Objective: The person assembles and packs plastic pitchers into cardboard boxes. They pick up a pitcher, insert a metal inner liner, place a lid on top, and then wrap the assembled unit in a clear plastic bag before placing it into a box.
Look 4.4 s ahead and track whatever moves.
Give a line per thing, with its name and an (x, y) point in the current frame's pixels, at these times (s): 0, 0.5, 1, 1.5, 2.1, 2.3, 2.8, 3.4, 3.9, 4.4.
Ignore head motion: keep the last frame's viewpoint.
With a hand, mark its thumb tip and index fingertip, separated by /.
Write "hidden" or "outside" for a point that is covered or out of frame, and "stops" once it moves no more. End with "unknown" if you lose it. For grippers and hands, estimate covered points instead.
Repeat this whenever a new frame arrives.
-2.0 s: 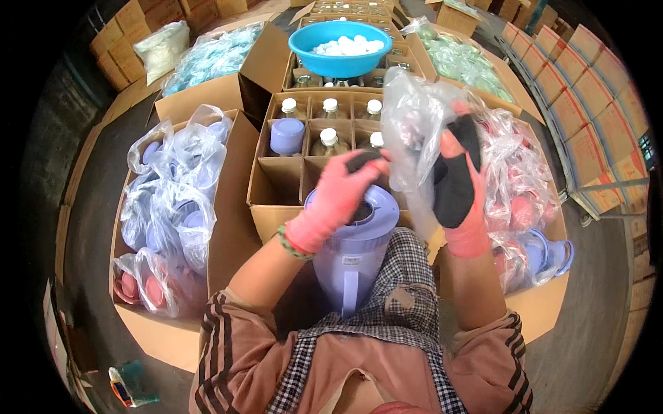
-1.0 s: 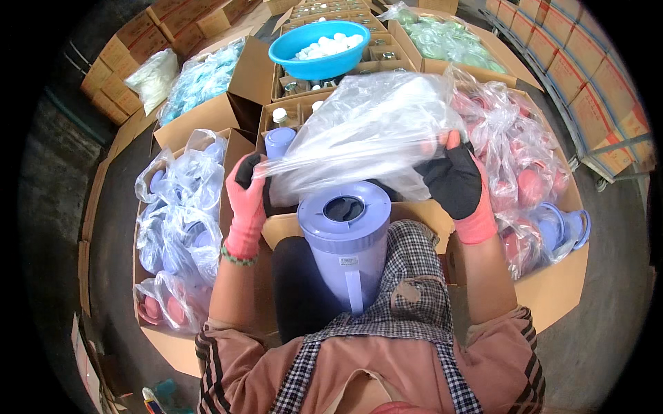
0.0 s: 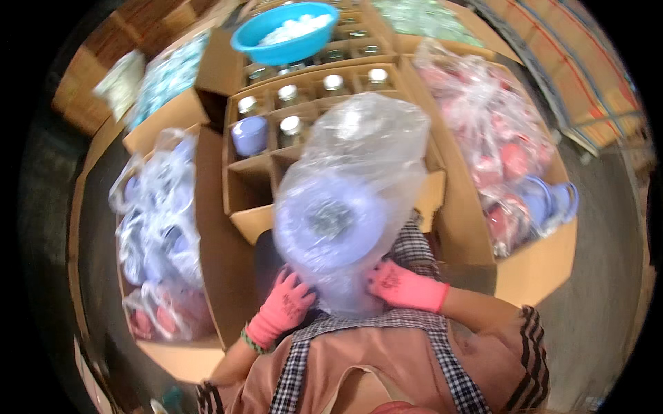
lavender plastic pitcher: (335, 243) (324, 228) (312, 179) (378, 204) (354, 251) (383, 231) (412, 215) (397, 224) (287, 233) (315, 278)
clear plastic bag: (352, 181) (345, 173) (321, 138) (427, 148) (446, 202) (462, 192) (471, 184) (465, 198) (392, 178) (347, 230)
lavender cup cap: (250, 136) (250, 136) (250, 136) (250, 136) (250, 136) (250, 136) (240, 130) (322, 208) (226, 114) (252, 247)
left hand: (308, 305)/(312, 296) (335, 296)/(333, 285) (267, 245)/(262, 225) (297, 278)/(284, 255) (324, 252)/(330, 243) (253, 179)/(251, 171) (254, 131)/(227, 126) (283, 249)/(295, 190) (175, 252)/(181, 229) (200, 316)/(164, 269)
right hand: (379, 287)/(378, 284) (349, 297)/(351, 294) (352, 304)/(351, 292) (371, 234)/(348, 215) (431, 249)/(433, 218) (457, 227)/(463, 200) (475, 209)/(482, 195) (454, 225)/(468, 196) (375, 177)/(390, 152) (359, 245)/(359, 225)

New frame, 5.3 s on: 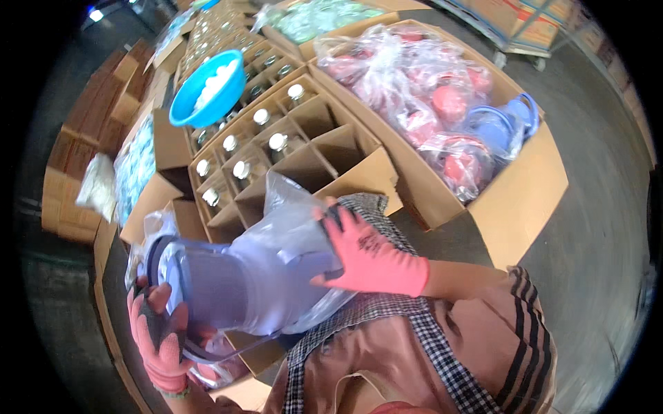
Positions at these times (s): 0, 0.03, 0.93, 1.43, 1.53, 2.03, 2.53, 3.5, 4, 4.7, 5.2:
lavender plastic pitcher: (280, 274) (275, 281) (237, 291) (240, 299) (249, 287) (255, 289) (238, 293) (286, 253) (275, 253) (441, 106) (478, 145)
clear plastic bag: (295, 248) (287, 254) (270, 255) (274, 254) (277, 250) (283, 265) (235, 285) (273, 249) (258, 233) (430, 90) (485, 140)
lavender cup cap: (202, 285) (199, 292) (234, 293) (226, 340) (231, 317) (235, 299) (232, 283) (223, 268) (200, 237) (357, 37) (482, 129)
pink plastic pitcher: (463, 168) (463, 168) (463, 168) (463, 168) (463, 168) (463, 168) (463, 168) (453, 162) (481, 130) (543, 128) (560, 125)
clear plastic bag: (458, 162) (458, 162) (458, 162) (458, 162) (458, 162) (458, 162) (458, 162) (448, 154) (479, 120) (562, 136) (578, 134)
left hand: (205, 341)/(173, 315) (204, 342)/(173, 319) (249, 326)/(204, 291) (249, 319)/(237, 268) (232, 307)/(220, 266) (253, 247)/(234, 219) (220, 249)/(214, 214) (185, 252)/(166, 217) (148, 198)/(134, 156) outside (476, 105)/(472, 86)
right hand: (316, 278)/(318, 212) (323, 276)/(327, 214) (299, 224)/(289, 205) (296, 224)/(285, 205) (304, 215)/(292, 198) (304, 234)/(289, 204) (228, 183)/(215, 170) (466, 144)/(474, 124) (528, 106)/(538, 95) (609, 174)/(613, 170) (616, 179)/(621, 174)

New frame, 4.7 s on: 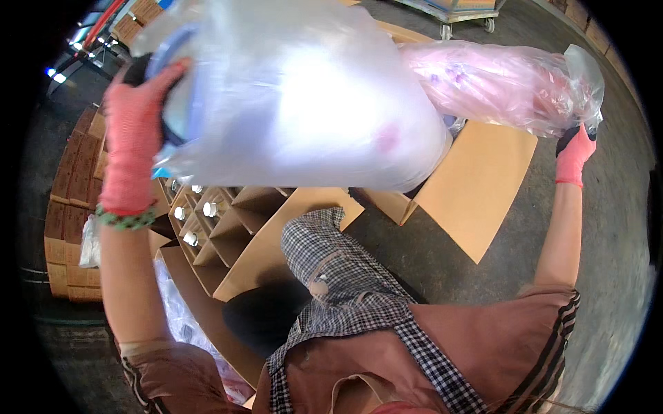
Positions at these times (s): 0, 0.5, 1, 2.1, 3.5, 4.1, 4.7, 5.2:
lavender plastic pitcher: (321, 114) (395, 135) (390, 152) stops
clear plastic bag: (306, 103) (407, 125) (380, 147) stops
lavender cup cap: (212, 93) (399, 116) (389, 153) stops
pink plastic pitcher: (487, 88) (501, 82) (459, 80) (285, 259) (291, 283) (298, 249) (281, 244) (273, 267)
clear plastic bag: (513, 90) (526, 83) (496, 71) (311, 293) (275, 292) (282, 291) (291, 319) (301, 303)
round coral pink base lid: hidden hidden hidden hidden hidden hidden (231, 214) (232, 249)
left hand: (173, 74)/(169, 65) (388, 91)/(381, 72) (344, 197)/(337, 162) (222, 323)/(212, 298) (273, 293)/(255, 273) (247, 305)/(239, 298) (290, 342)/(293, 329) (198, 256)/(205, 249)
right hand: (579, 114)/(583, 109) (584, 118)/(590, 110) (573, 88)/(583, 68) (314, 281)/(306, 244) (267, 306)/(250, 276) (276, 209)/(252, 194) (304, 306)/(300, 289) (260, 227)/(264, 214)

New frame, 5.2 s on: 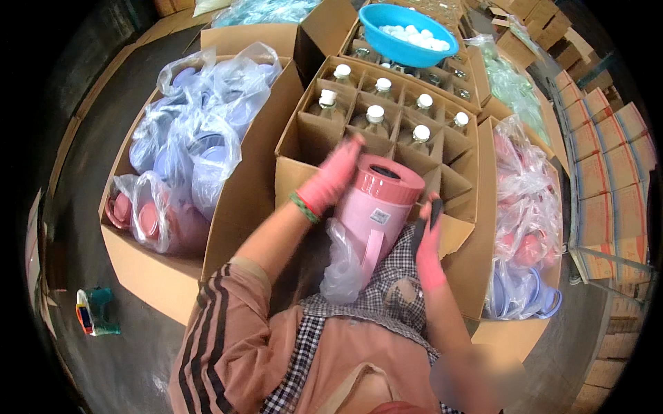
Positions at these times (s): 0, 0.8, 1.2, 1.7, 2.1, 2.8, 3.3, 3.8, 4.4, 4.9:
pink plastic pitcher: (371, 223) (386, 232) (384, 229) (380, 228) (380, 228) (380, 228) (380, 228) (380, 228) (380, 228) (374, 223)
round coral pink base lid: (386, 178) (407, 186) (404, 183) (433, 172) (431, 126) (364, 108) (359, 108) (314, 128) (329, 127) (315, 166)
shiny silver inner liner: (418, 141) (418, 141) (418, 141) hidden hidden (425, 140) (427, 136) (452, 94) (427, 142) (388, 184)
left hand: (370, 140)/(366, 138) (394, 190)/(395, 160) (376, 178)/(369, 147) (403, 206)/(409, 160) (423, 166)/(410, 135) (342, 114)/(342, 109) (331, 122)/(334, 115) (341, 109)/(369, 103) (340, 119)/(368, 112) (334, 142)/(364, 148)
right hand: (428, 209)/(429, 200) (454, 190)/(444, 181) (450, 191)/(444, 180) (487, 181)/(469, 158) (418, 154)/(445, 136) (420, 141)/(434, 135) (431, 134)/(445, 125) (534, 172)/(520, 168) (445, 169)/(434, 159) (396, 205)/(403, 190)

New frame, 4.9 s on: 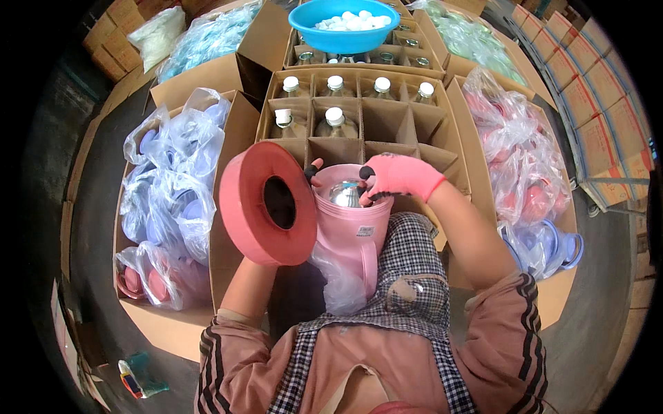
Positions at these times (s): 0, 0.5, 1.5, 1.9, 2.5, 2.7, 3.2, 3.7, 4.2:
pink plastic pitcher: (350, 236) (354, 227) (358, 235) (366, 232) (359, 241) stops
round coral pink base lid: (269, 204) (353, 148) (359, 183) (367, 171) (363, 179) (362, 179) (360, 179) (364, 179) (366, 182)
left hand: (277, 174)/(313, 165) (311, 119)/(310, 104) (353, 236)/(319, 160) (348, 231)/(318, 147) (328, 226)/(326, 168) (330, 227)/(330, 170) (330, 234)/(328, 181) (317, 156)/(325, 145) (309, 178)/(313, 153)
right hand: (368, 208)/(373, 188) (418, 87)/(376, 95) (401, 192)/(396, 167) (433, 171)/(407, 148) (394, 233)/(401, 182) (394, 229)/(400, 185) (393, 224)/(397, 185) (405, 136)/(390, 141) (423, 140)/(381, 138)

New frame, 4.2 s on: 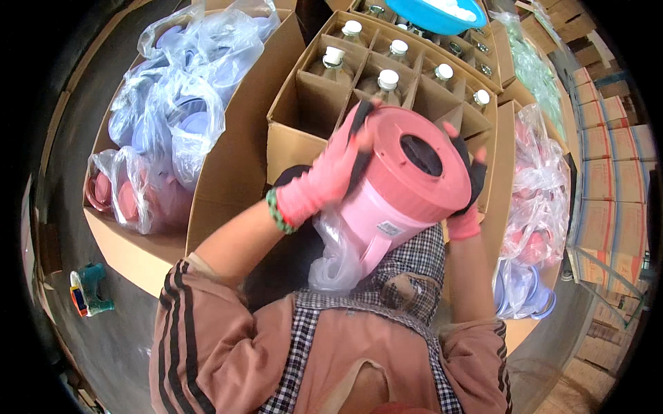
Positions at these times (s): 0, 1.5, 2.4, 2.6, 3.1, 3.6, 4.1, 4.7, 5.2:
pink plastic pitcher: (381, 219) (422, 212) (414, 187) stops
round coral pink base lid: (416, 162) (449, 136) (429, 94) (423, 96) (424, 119) (454, 76) (479, 40) (426, 84) (424, 124)
left hand: (366, 133)/(374, 107) (407, 198)/(422, 92) (386, 58)/(387, 53) (378, 52)/(383, 63) (371, 75)/(384, 79) (412, 74)/(398, 25) (435, 91)/(419, 35) (405, 78)/(400, 59) (382, 83)/(389, 78)
right hand: (483, 148)/(443, 126) (497, 143)/(488, 112) (485, 109)/(459, 97) (485, 104)/(456, 96) (482, 131)/(466, 117) (535, 102)/(496, 72) (517, 63)/(467, 52) (475, 87)/(440, 81) (486, 128)/(466, 104)

